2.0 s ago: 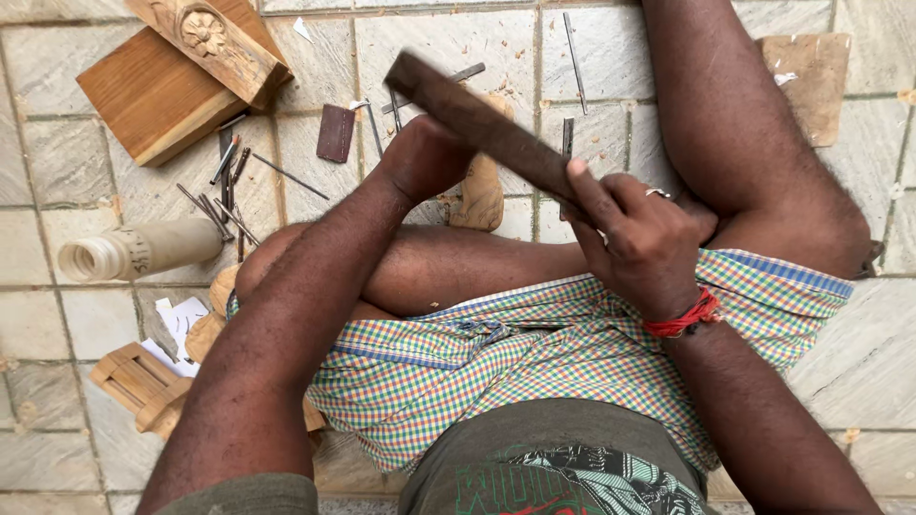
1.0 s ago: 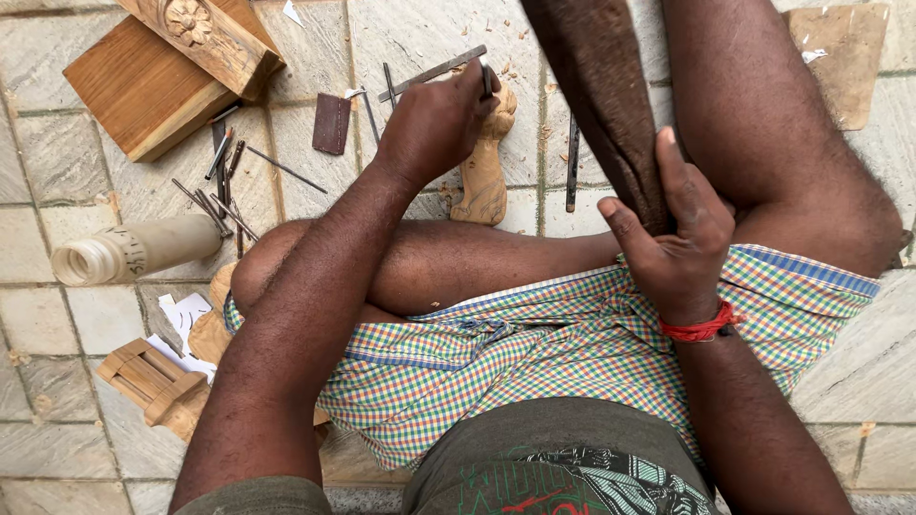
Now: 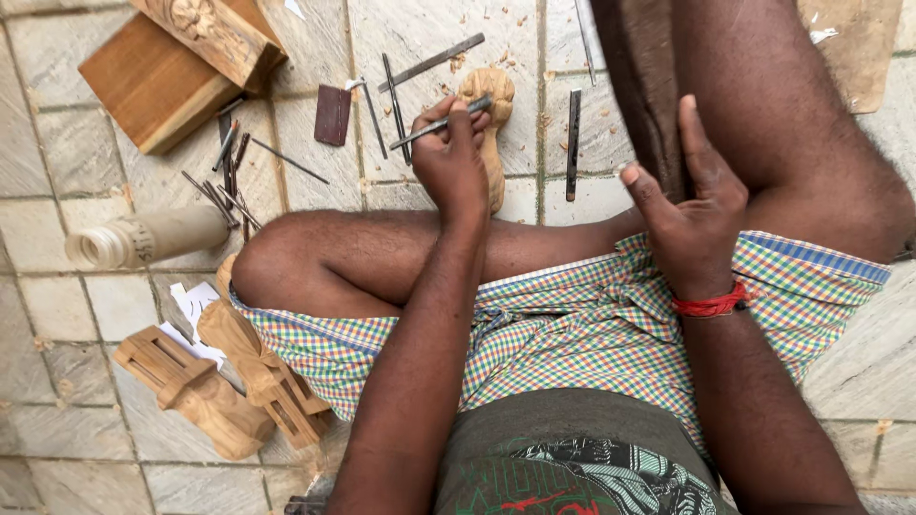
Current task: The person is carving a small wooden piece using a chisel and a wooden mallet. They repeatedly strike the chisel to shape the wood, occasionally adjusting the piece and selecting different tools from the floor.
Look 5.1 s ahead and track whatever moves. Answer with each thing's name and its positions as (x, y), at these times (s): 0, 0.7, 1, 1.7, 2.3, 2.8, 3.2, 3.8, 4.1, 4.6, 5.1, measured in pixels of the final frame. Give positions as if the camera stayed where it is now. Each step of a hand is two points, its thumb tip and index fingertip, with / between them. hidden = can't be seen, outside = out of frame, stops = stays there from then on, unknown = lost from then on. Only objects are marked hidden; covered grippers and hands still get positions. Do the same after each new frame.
dark wooden mallet stick: (641, 86) (452, 75) (425, 114) (459, 100) (466, 114) (468, 108) (473, 116) (499, 82) (673, 54) (661, 63) (512, 77)
round steel gouge: (441, 123) (424, 139) hidden hidden hidden hidden hidden (438, 112) (404, 94) (449, 75) (429, 70)
left hand: (458, 105)/(457, 100) (466, 116)/(472, 116) (477, 117)/(469, 110) (475, 114)/(465, 104) (478, 108)/(471, 86) (484, 124)/(474, 115) (492, 117)/(485, 95) (464, 104)/(452, 89) (432, 80)/(445, 95) (474, 86)/(468, 81) (471, 97)/(467, 98)
right hand: (625, 170)/(687, 105) (582, 188)/(614, 69) (578, 161)/(552, 59) (586, 141)/(557, 57) (550, 139)/(523, 71) (564, 140)/(542, 70) (559, 156)/(537, 82) (583, 153)/(592, 77) (661, 113)/(707, 54) (654, 123)/(702, 57) (584, 172)/(612, 108)

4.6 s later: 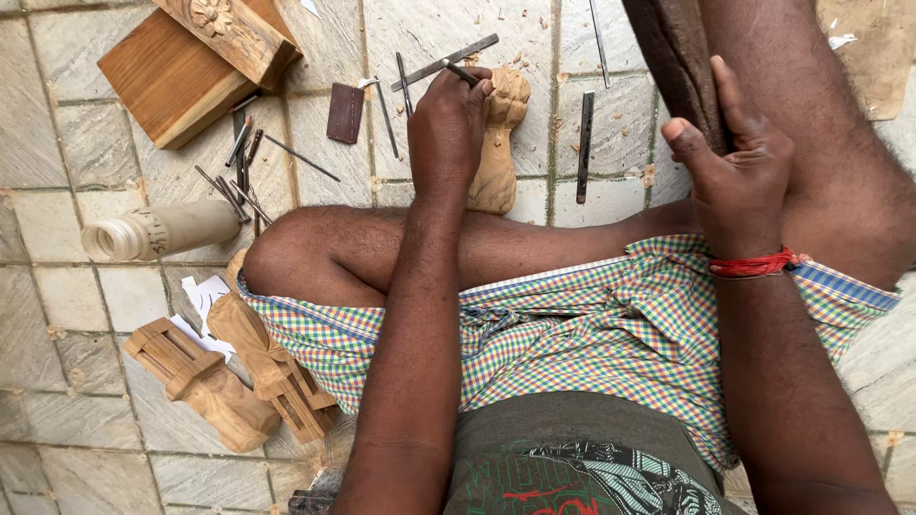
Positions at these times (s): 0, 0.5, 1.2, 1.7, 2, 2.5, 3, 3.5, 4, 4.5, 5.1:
dark wooden mallet stick: (676, 64) (527, 75) (665, 52) (635, 53) (632, 53) (644, 62) (634, 34) (656, 30) (602, 47) (618, 50) (591, 54)
round steel gouge: (464, 73) (445, 68) (420, 61) (413, 75) (420, 74) (482, 53) (488, 63) (489, 61) (490, 57) (480, 50) (495, 33)
left hand: (489, 84)/(483, 80) (485, 95)/(481, 97) (448, 67)/(450, 67) (435, 74)/(434, 70) (447, 76)/(436, 64) (486, 59)/(487, 40) (492, 62)/(491, 49) (492, 58)/(493, 46) (491, 61)/(496, 55) (486, 59)/(485, 40) (480, 76)/(483, 49)
right hand: (667, 124)/(717, 59) (596, 171)/(626, 107) (662, 127)/(701, 87) (631, 133)/(666, 85) (629, 132)/(675, 81) (635, 102)/(672, 43) (614, 81)/(624, 29) (627, 65)/(650, 32) (604, 94)/(612, 17) (622, 111)/(641, 22) (594, 120)/(624, 18)

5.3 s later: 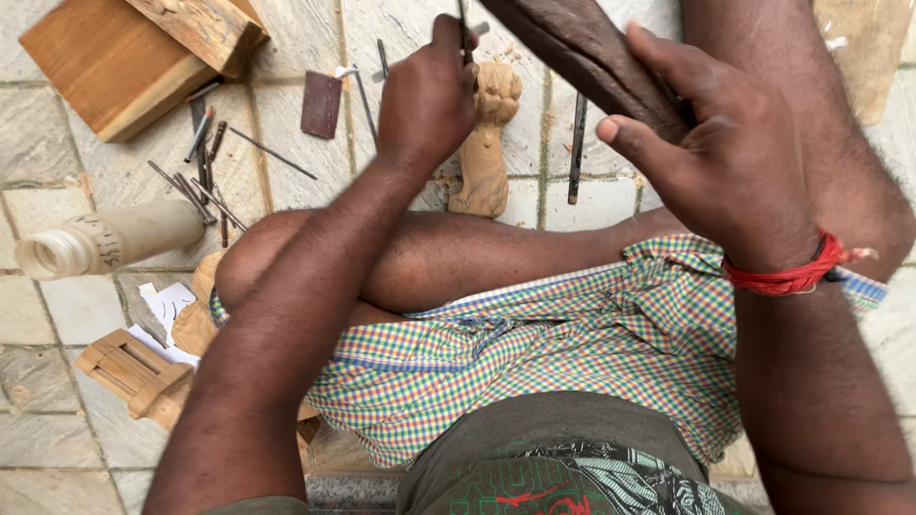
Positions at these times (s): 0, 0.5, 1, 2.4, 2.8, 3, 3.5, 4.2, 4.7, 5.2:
dark wooden mallet stick: (587, 57) (661, 76) (606, 70) (572, 29) (590, 36) (648, 45) (640, 22) (633, 33) stops
round steel gouge: (464, 29) (481, 45) (486, 32) (480, 44) (460, 11) (446, 3) (392, 17) (409, 77) stops
wide dark flat chisel: (577, 147) (577, 147) (577, 147) (577, 147) (577, 147) (577, 147) (577, 147) (580, 127) (574, 135) (573, 103)
left hand: (469, 61)/(458, 38) (485, 55)/(484, 32) (490, 63)/(484, 40) (487, 68)/(467, 29) (470, 62)/(462, 35) (470, 48)/(456, 31) (419, 63)/(405, 53) (502, 159)/(445, 139) (528, 156)/(458, 159) (518, 145)/(465, 71)
right hand: (606, 131)/(646, 43) (660, 140)/(702, 70) (617, 146)/(663, 55) (582, 122)/(613, 2) (606, 121)/(643, 25) (643, 110)/(669, 48) (631, 120)/(689, 73) (591, 165)/(596, 152) (598, 163)/(605, 144) (590, 130)/(601, 135)

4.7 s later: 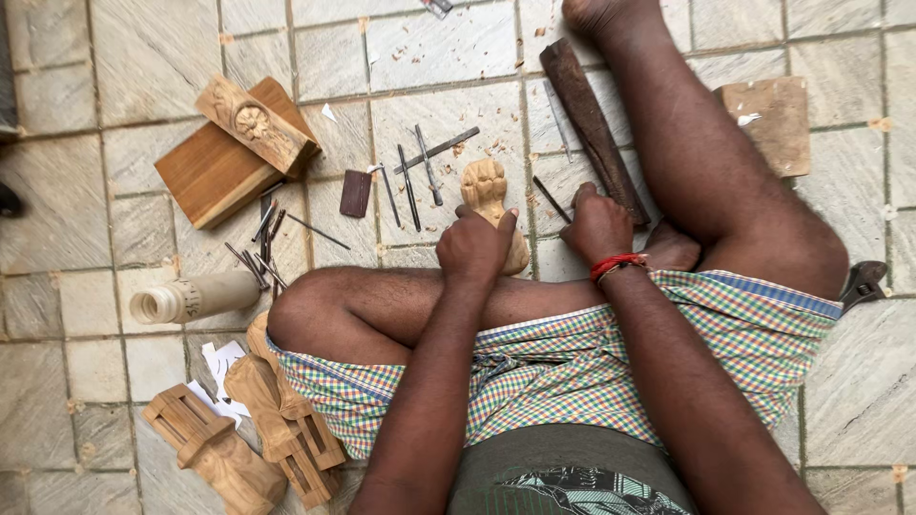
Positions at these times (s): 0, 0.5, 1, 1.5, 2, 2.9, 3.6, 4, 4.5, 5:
wide dark flat chisel: (552, 200) (542, 174) (530, 196) (530, 196) (530, 196) (530, 196) (530, 196) (530, 196) (530, 196) (554, 180)
long grey flat chisel: (437, 150) (437, 150) (437, 150) (437, 150) (437, 150) (437, 150) (437, 150) (450, 106) (422, 151) (398, 190)
thin small chisel: (389, 195) (389, 195) (389, 195) (400, 196) (511, 246) (541, 166) (556, 183) (554, 179) (544, 184) (544, 184)
carved wooden paw piece: (491, 209) (466, 199) stops
left hand: (517, 214)/(463, 221) (507, 203)/(467, 153) (361, 190)/(364, 195) (409, 188)/(374, 177) (505, 241)/(486, 240) (456, 182)/(433, 169) (446, 156)/(448, 148) (454, 116)/(450, 109) (417, 166)/(427, 150) (431, 210)/(421, 205)
right hand: (576, 223)/(580, 209) (566, 197)/(575, 202) (567, 179)/(564, 162) (565, 180)/(572, 156) (518, 241)/(505, 235) (549, 190)/(550, 194) (559, 202)/(577, 206) (559, 204)/(574, 209) (562, 194)/(571, 188) (554, 215)/(570, 212)

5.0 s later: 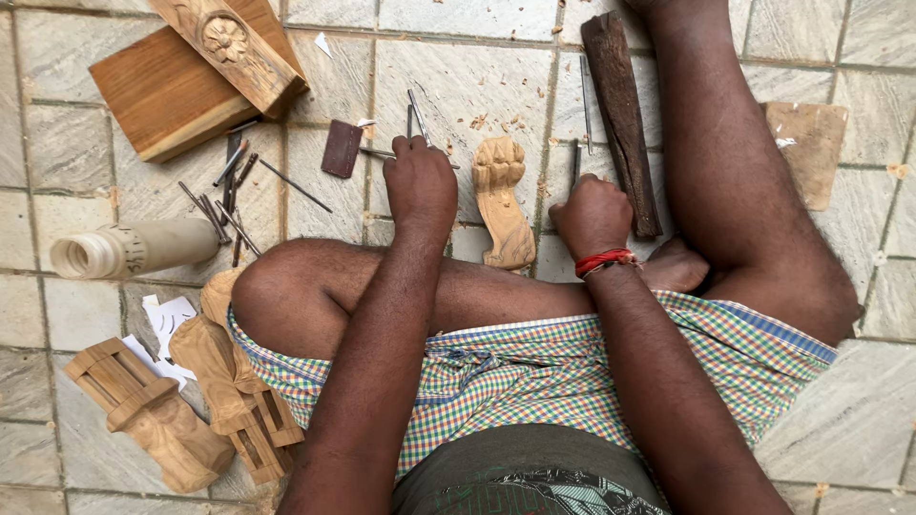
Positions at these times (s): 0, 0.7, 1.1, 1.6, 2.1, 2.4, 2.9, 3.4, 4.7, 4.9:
dark wooden mallet stick: (621, 123) (613, 98) (621, 99) (585, 241) (570, 227) (576, 245) (576, 247) (563, 227) (561, 209) (566, 237)
long grey flat chisel: (401, 157) (523, 172) (509, 158) (508, 161) (504, 153) (511, 157) (508, 154) (498, 151) (497, 137) (500, 148)
left hand: (431, 183)/(420, 175) (529, 237)/(533, 230) (526, 238)/(550, 223) (522, 235)/(542, 215) (516, 224)/(540, 208) (523, 229)/(543, 211) (516, 227)/(541, 204) (513, 215)/(545, 199) (509, 203)/(533, 179) (517, 214)/(539, 191)
right hand: (564, 204)/(581, 203) (616, 168)/(657, 125) (609, 152)/(629, 141) (620, 267)/(631, 232) (608, 266)/(613, 234) (605, 250)/(613, 239) (604, 258)/(611, 234) (604, 267)/(607, 237) (593, 255)/(605, 232) (601, 261)/(611, 236)

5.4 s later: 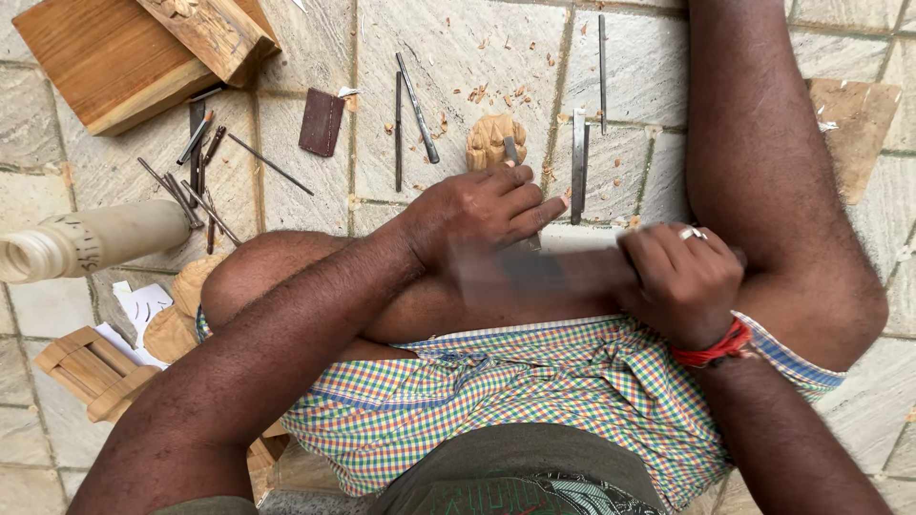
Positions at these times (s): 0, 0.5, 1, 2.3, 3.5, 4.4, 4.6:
dark wooden mallet stick: (580, 272) (594, 197) (688, 76) (779, 95) (723, 124) (708, 123) (716, 127)
wide dark flat chisel: (577, 166) (577, 166) (577, 166) hidden (525, 48) (566, 75) (573, 74)
long grey flat chisel: (511, 153) hidden hidden (375, 127) stops
left hand: (529, 213)/(562, 192) (518, 150)/(527, 130) (389, 115)/(388, 90) (530, 198)/(552, 166) (518, 41)/outside (565, 73)/(575, 71) (565, 72)/(578, 70)
right hand: (615, 262)/(626, 241) (617, 228)/(643, 210) (661, 162)/(700, 127) (719, 152)/(735, 141) (684, 174)/(688, 148) (679, 157)/(705, 70) (689, 160)/(715, 80)

